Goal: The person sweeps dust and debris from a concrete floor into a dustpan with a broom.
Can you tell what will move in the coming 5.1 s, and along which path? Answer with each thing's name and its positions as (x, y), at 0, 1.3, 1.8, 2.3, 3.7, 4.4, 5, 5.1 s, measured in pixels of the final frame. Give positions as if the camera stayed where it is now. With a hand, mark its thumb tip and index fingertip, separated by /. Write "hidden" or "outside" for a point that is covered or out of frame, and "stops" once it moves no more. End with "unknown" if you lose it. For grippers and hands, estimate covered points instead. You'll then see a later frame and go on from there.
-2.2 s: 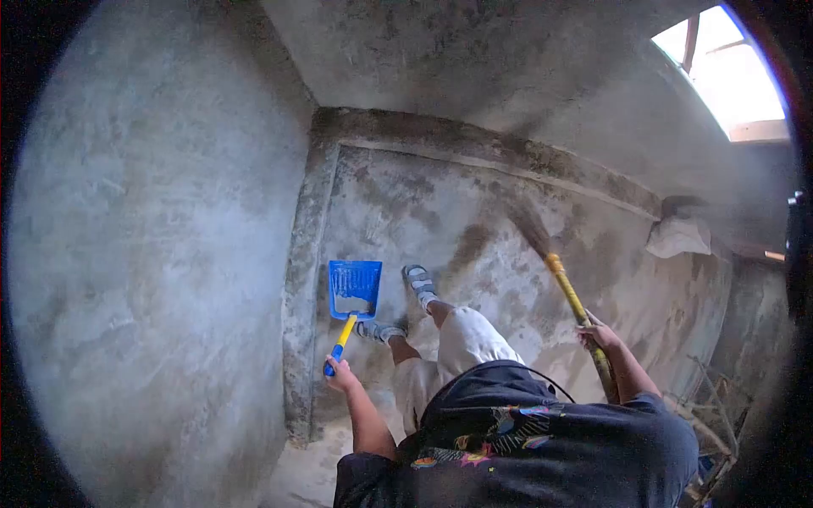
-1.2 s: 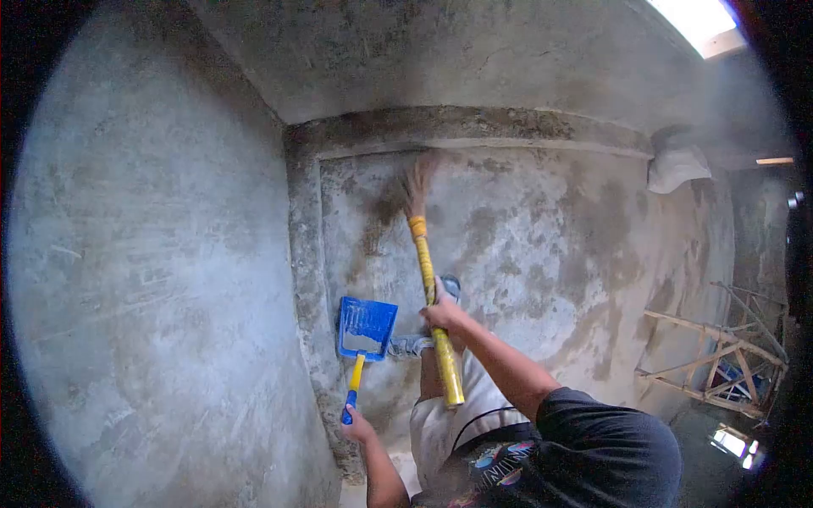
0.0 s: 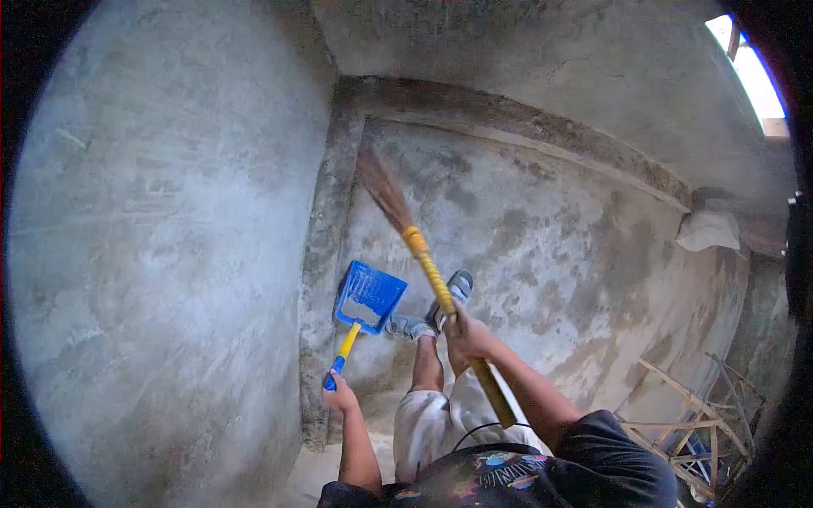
stick broom with yellow bamboo handle: (423, 258) (448, 267) (417, 255) (458, 235) (463, 218) (509, 261) (390, 236) (382, 249)
left hand: (332, 372)/(333, 377) (350, 356)/(352, 362) (351, 358)/(354, 363) (351, 356)/(354, 360) (359, 356)/(358, 361) (355, 358)/(354, 363) (367, 378)/(356, 381) (370, 383)/(358, 386)
right hand: (453, 336)/(458, 301) (466, 297)/(459, 265) (427, 285)/(428, 261) (471, 273)/(467, 242) (477, 258)/(471, 227) (507, 304)/(521, 269) (389, 272)/(400, 239) (392, 283)/(394, 248)

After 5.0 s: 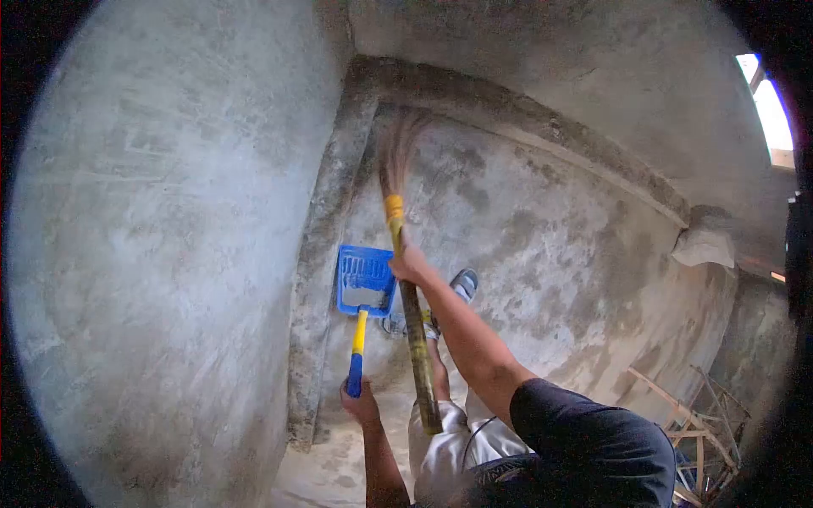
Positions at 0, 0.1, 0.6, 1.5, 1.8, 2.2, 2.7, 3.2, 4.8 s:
stick broom with yellow bamboo handle: (396, 224) (387, 237) (487, 243) (493, 243) (410, 218) (418, 298) (413, 245) (464, 298) (513, 177)
left hand: (362, 377)/(349, 379) (364, 382)/(351, 384) (486, 401)/(472, 390) (500, 423)/(482, 407) (470, 375)/(453, 364) (490, 464)/(467, 450) (488, 405)/(469, 393) (462, 488)/(444, 466) (431, 394)/(424, 391)
right hand: (393, 262)/(407, 227) (396, 275)/(400, 237) (483, 277)/(493, 239) (478, 244)/(486, 231) (396, 216)/(405, 208) (411, 309)/(425, 273) (405, 255)/(414, 224) (453, 305)/(477, 272) (508, 186)/(505, 149)

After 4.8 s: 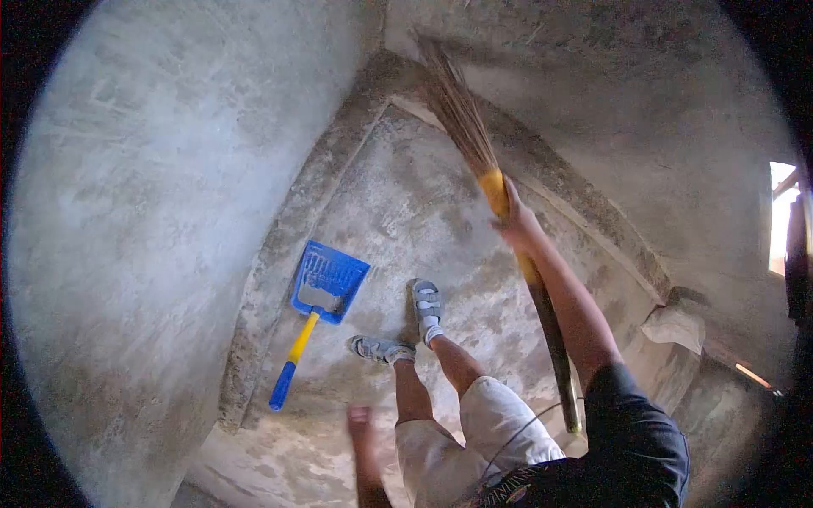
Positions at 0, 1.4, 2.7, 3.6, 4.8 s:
stick broom with yellow bamboo handle: (503, 211) (491, 282) (465, 183) (507, 220) (551, 287)
blue dustpan with yellow and blue handle: (321, 296) (321, 328) (318, 354) (321, 343) (298, 318)
left hand: (370, 410)/(363, 406) (308, 390)/(305, 393) (310, 403)/(313, 404) (314, 393)/(313, 396) (269, 378)/(278, 380)
right hand: (496, 220)/(502, 181) (500, 290)/(483, 254) (464, 197)/(463, 180) (505, 229)/(503, 203) (539, 301)/(540, 293)

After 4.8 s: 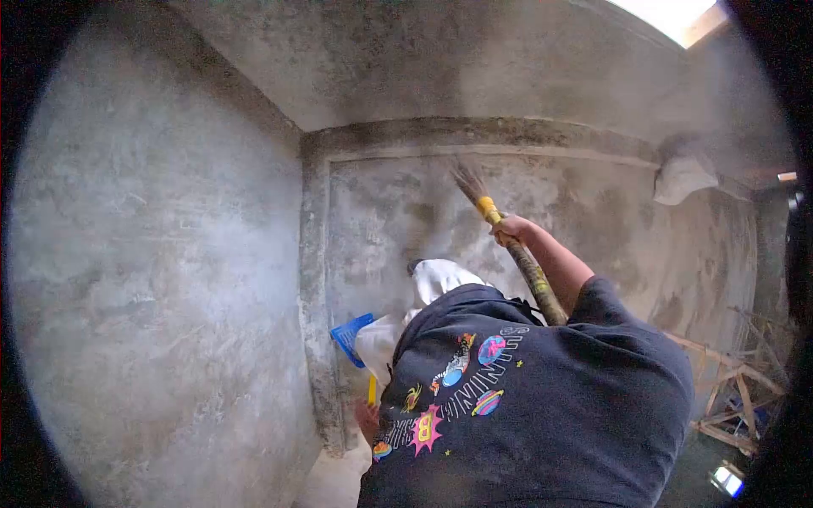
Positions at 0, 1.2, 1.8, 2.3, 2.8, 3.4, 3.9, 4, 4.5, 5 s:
stick broom with yellow bamboo handle: (493, 216) (519, 271) (591, 270) (592, 301) (605, 304) (585, 302) (557, 260) (548, 249) (514, 200) (431, 252)
left hand: (342, 388)/(350, 388) (381, 371)/(387, 375) (424, 390)/(430, 392) (457, 383)/(459, 383) (481, 426)/(485, 427) (474, 455)/(479, 450) (463, 446)/(469, 440) (441, 442)/(448, 439) (378, 437)/(380, 434) (366, 401)/(368, 408)
right hand: (489, 231)/(489, 225) (523, 273)/(522, 277) (596, 270)/(598, 274) (613, 330)/(616, 329) (594, 329)/(597, 325) (588, 321)/(593, 319) (568, 289)/(573, 290) (557, 275)/(562, 277) (506, 211)/(510, 216) (454, 273)/(447, 254)

